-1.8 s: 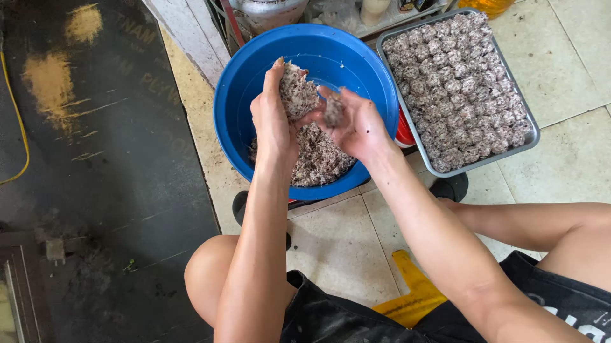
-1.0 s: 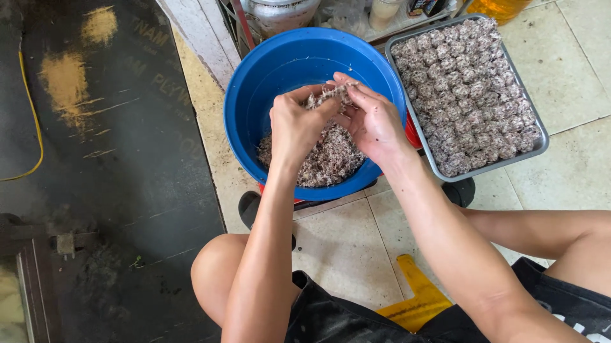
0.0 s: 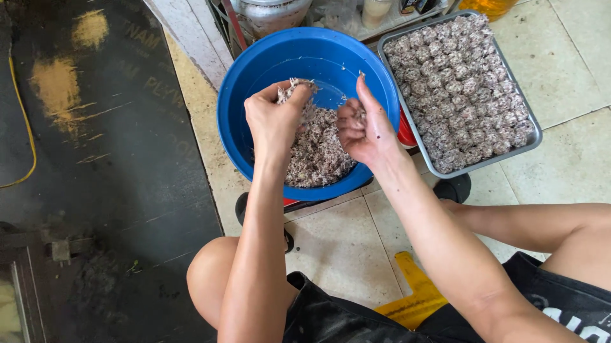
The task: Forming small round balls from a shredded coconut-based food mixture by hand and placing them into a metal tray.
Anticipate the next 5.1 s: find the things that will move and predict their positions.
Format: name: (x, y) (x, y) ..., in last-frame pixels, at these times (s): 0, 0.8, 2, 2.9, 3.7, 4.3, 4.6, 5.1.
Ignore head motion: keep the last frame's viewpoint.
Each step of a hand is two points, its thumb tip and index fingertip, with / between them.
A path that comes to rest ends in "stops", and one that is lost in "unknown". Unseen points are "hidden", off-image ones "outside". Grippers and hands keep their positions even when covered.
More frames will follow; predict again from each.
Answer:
handful of shredded coconut mixture: (294, 91) (300, 100) (313, 107) (305, 116) (290, 102) stops
shredded coconut ball: hidden hidden hidden (319, 94) (339, 124) (342, 127) (343, 111) (430, 108)
left hand: (304, 86)/(300, 83) (307, 71)/(306, 77) (294, 79)/(309, 83) (279, 81)/(313, 99) (253, 68)/(301, 77) (253, 70)/(300, 77) (254, 68)/(298, 74) (261, 65)/(302, 72)
right hand: (365, 77)/(356, 104) (378, 72)/(365, 97) (410, 102)/(400, 100) (289, 87)/(306, 100) (346, 82)/(347, 110) (345, 91)/(344, 117) (358, 90)/(341, 99) (447, 82)/(427, 97)

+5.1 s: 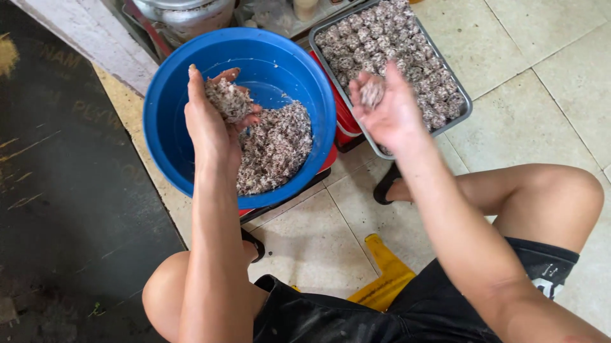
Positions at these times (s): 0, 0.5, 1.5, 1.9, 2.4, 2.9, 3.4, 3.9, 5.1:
handful of shredded coconut mixture: (227, 100) (237, 103) (256, 112) (251, 103) (246, 98) (256, 97) (209, 90) (209, 91) (250, 107)
shredded coconut ball: (371, 91) (424, 103) hidden hidden hidden hidden hidden hidden hidden
left hand: (189, 71)/(237, 72) (204, 76)/(248, 75) (197, 72)/(245, 68) (213, 81)/(252, 111) (200, 71)/(234, 105) (217, 69)/(242, 88) (185, 69)/(201, 82) (185, 69)/(201, 82) (269, 108)/(266, 102)
right hand: (382, 64)/(366, 81) (422, 89)/(419, 98) (229, 95)/(241, 96) (221, 82)/(239, 94) (240, 77)/(241, 82) (255, 84)/(250, 82) (282, 82)/(271, 91) (279, 84)/(283, 107) (278, 68)/(255, 90)

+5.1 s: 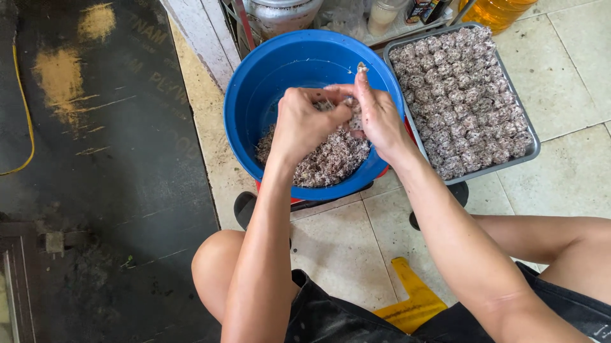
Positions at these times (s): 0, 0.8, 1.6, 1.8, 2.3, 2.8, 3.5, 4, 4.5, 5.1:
handful of shredded coconut mixture: (327, 106) (304, 97) (303, 98) (300, 89) (298, 90) (315, 93) (322, 93) (327, 86) (339, 100) (307, 77)
shredded coconut ball: (354, 114) (339, 124) (339, 110) (350, 126) (369, 130) (506, 145) hidden hidden hidden hidden
shredded coconut ball: hidden hidden hidden hidden hidden hidden hidden hidden (370, 83) (361, 114)
left hand: (346, 110)/(341, 104) (289, 70)/(312, 72) (289, 63)/(311, 75) (280, 58)/(307, 65) (288, 51)/(306, 64) (309, 54)/(324, 69) (310, 62)/(327, 76) (310, 69)/(330, 79) (343, 95)/(346, 93) (302, 70)/(299, 69)
right hand: (364, 73)/(330, 90) (345, 94)/(334, 107) (350, 90)/(337, 99) (354, 93)/(348, 115) (389, 96)/(374, 116) (516, 119)/(502, 134) (472, 115)/(468, 110) (342, 87)/(342, 77) (342, 65)/(347, 87) (361, 87)/(355, 92)

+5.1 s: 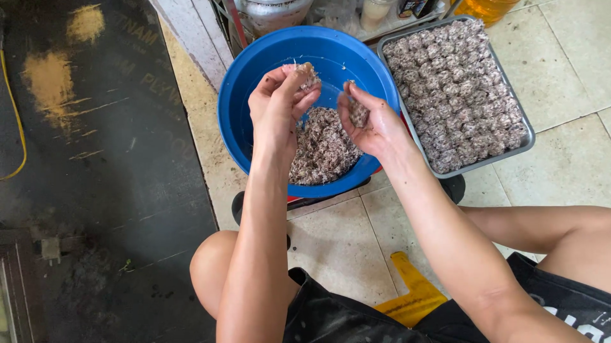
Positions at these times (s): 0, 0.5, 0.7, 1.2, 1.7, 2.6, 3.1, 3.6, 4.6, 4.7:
handful of shredded coconut mixture: (305, 76) (306, 75) (306, 74) (305, 75) (313, 77) (286, 99) (248, 111) (246, 108) (265, 110) (276, 109)
shredded coconut ball: (358, 112) (345, 111) (352, 121) (372, 122) (478, 109) hidden hidden hidden hidden hidden
large clump of shredded coconut mixture: hidden hidden hidden hidden hidden hidden (340, 118) (329, 112) (338, 74) (331, 76)
left hand: (300, 69)/(297, 68) (300, 67)/(297, 66) (301, 65)/(297, 65) (297, 64)/(295, 65) (308, 66)/(303, 68) (284, 65)/(281, 77) (241, 81)/(249, 76) (235, 73)/(249, 69) (259, 67)/(270, 74) (269, 71)/(281, 79)
right hand: (357, 85)/(353, 91) (353, 97)/(339, 103) (358, 94)/(348, 112) (381, 92)/(370, 105) (490, 89)/(472, 96) (440, 75)/(441, 63) (341, 102)/(346, 108) (317, 126)/(334, 108) (335, 98)/(320, 66) (334, 105)/(315, 67)

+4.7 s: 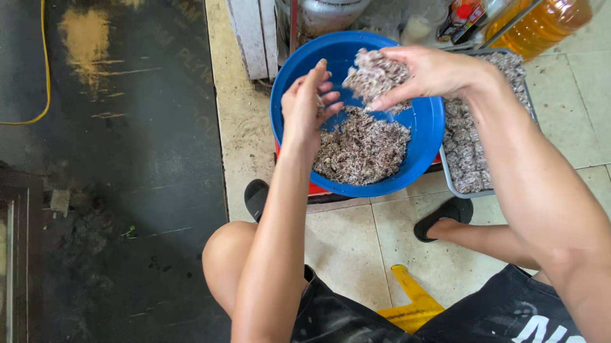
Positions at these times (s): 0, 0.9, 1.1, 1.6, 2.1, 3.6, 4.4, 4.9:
large clump of shredded coconut mixture: (378, 79) (354, 100) (374, 113) (375, 112) (374, 108) (367, 102) (367, 93) (365, 86)
shredded coconut ball: hidden hidden hidden hidden hidden (416, 114) (385, 118) (400, 125)
left hand: (322, 65)/(328, 74) (330, 75)/(352, 75) (355, 77)/(381, 83) (357, 87)/(362, 79) (361, 82)/(379, 87) (356, 63)/(368, 71) (351, 52)/(368, 60) (353, 42)/(370, 51)
right hand: (378, 107)/(363, 68) (384, 67)/(378, 78) (356, 77)/(370, 91) (372, 83)/(380, 97) (364, 79)/(378, 90) (421, 83)/(419, 103) (393, 97)/(386, 99) (414, 100)/(394, 114)

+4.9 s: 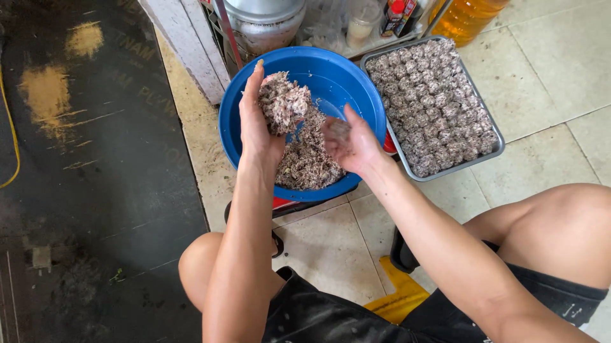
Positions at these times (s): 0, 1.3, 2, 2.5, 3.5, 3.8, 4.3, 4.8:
large clump of shredded coconut mixture: (284, 103) (303, 96) (301, 91) (292, 94) (284, 96) stops
shredded coconut ball: (338, 131) (438, 82) hidden hidden hidden hidden hidden hidden
shredded coconut ball: hidden hidden hidden hidden (337, 112) (331, 126) (333, 120) (327, 125)
left hand: (258, 67)/(280, 70) (282, 57)/(300, 69) (277, 72)/(299, 72) (281, 67)/(286, 60) (257, 69)/(282, 69) (258, 64)/(284, 64) stops
right hand: (345, 105)/(329, 121) (435, 73)/(435, 69) (294, 76)/(309, 69) (294, 62)/(300, 68) (332, 84)/(336, 97) (330, 103)/(325, 108) (331, 102)/(320, 105) (330, 93)/(325, 115)

